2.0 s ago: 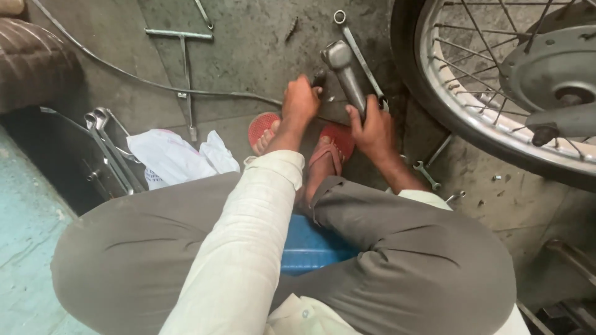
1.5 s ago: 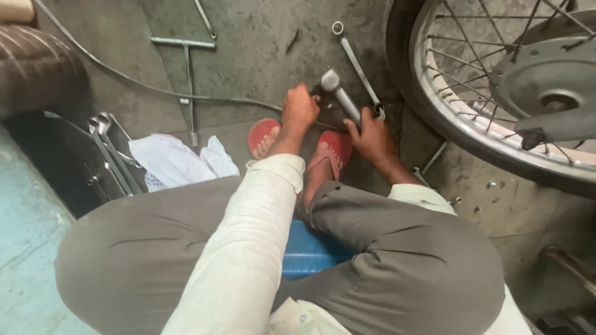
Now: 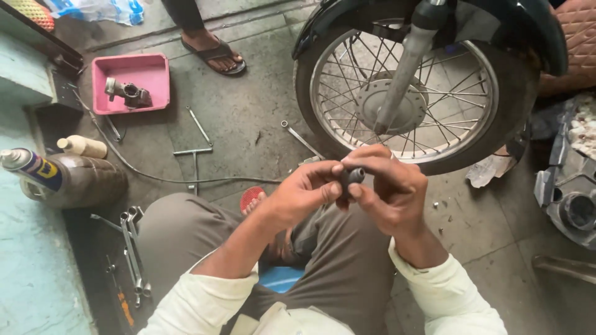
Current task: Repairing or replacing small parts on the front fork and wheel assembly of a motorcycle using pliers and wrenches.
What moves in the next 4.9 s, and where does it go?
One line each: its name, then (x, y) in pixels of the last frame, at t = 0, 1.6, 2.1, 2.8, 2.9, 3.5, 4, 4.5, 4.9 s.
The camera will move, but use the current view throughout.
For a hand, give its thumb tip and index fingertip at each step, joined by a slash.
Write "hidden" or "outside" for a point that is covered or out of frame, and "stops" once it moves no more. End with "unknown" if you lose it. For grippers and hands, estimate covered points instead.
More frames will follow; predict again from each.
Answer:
small black cylindrical part: (352, 178) outside outside (577, 209) (574, 207) (549, 208) (548, 214) (550, 219) (540, 214)
black cable with metal end fitting: hidden hidden (591, 172) (571, 195) (574, 196) (560, 195) (557, 196) (548, 213) (534, 204)
right hand: (353, 184)/(352, 159) outside outside (563, 208)/(583, 187) (562, 209)/(578, 187) (540, 214)/(561, 193) (519, 199)/(562, 195) (536, 220)/(573, 203) (519, 218)/(548, 208)

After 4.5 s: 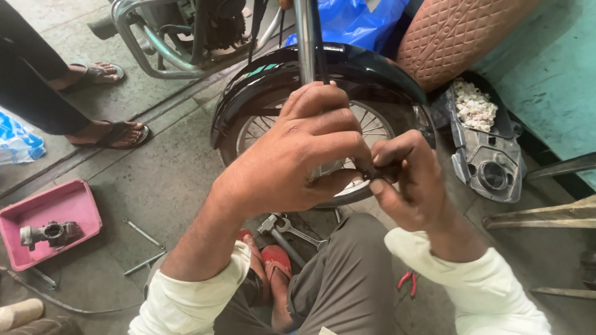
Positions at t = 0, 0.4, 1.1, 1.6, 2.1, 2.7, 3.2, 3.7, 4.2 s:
small black cylindrical part: (384, 172) (381, 172) (376, 170) (374, 165) (380, 173) (390, 167) (386, 159) (378, 163) (365, 144)
black cable with metal end fitting: (361, 170) (359, 168) (355, 162) (353, 154) (359, 164) (375, 157) hidden hidden hidden
left hand: (354, 178)/(363, 162) (353, 171)/(364, 154) (349, 173)/(351, 150) (348, 173)/(346, 144) (352, 175)/(347, 151) (351, 144)/(337, 146) (363, 153)/(360, 141) (353, 142)/(356, 134) (339, 124)/(332, 119)
right hand: (378, 177)/(388, 156) (375, 181)/(381, 166) (371, 178)/(376, 164) (365, 174)/(374, 158) (373, 183)/(382, 166) (381, 174)/(393, 159) (374, 161)/(383, 154) (361, 157)/(375, 154) (361, 154)/(369, 135)

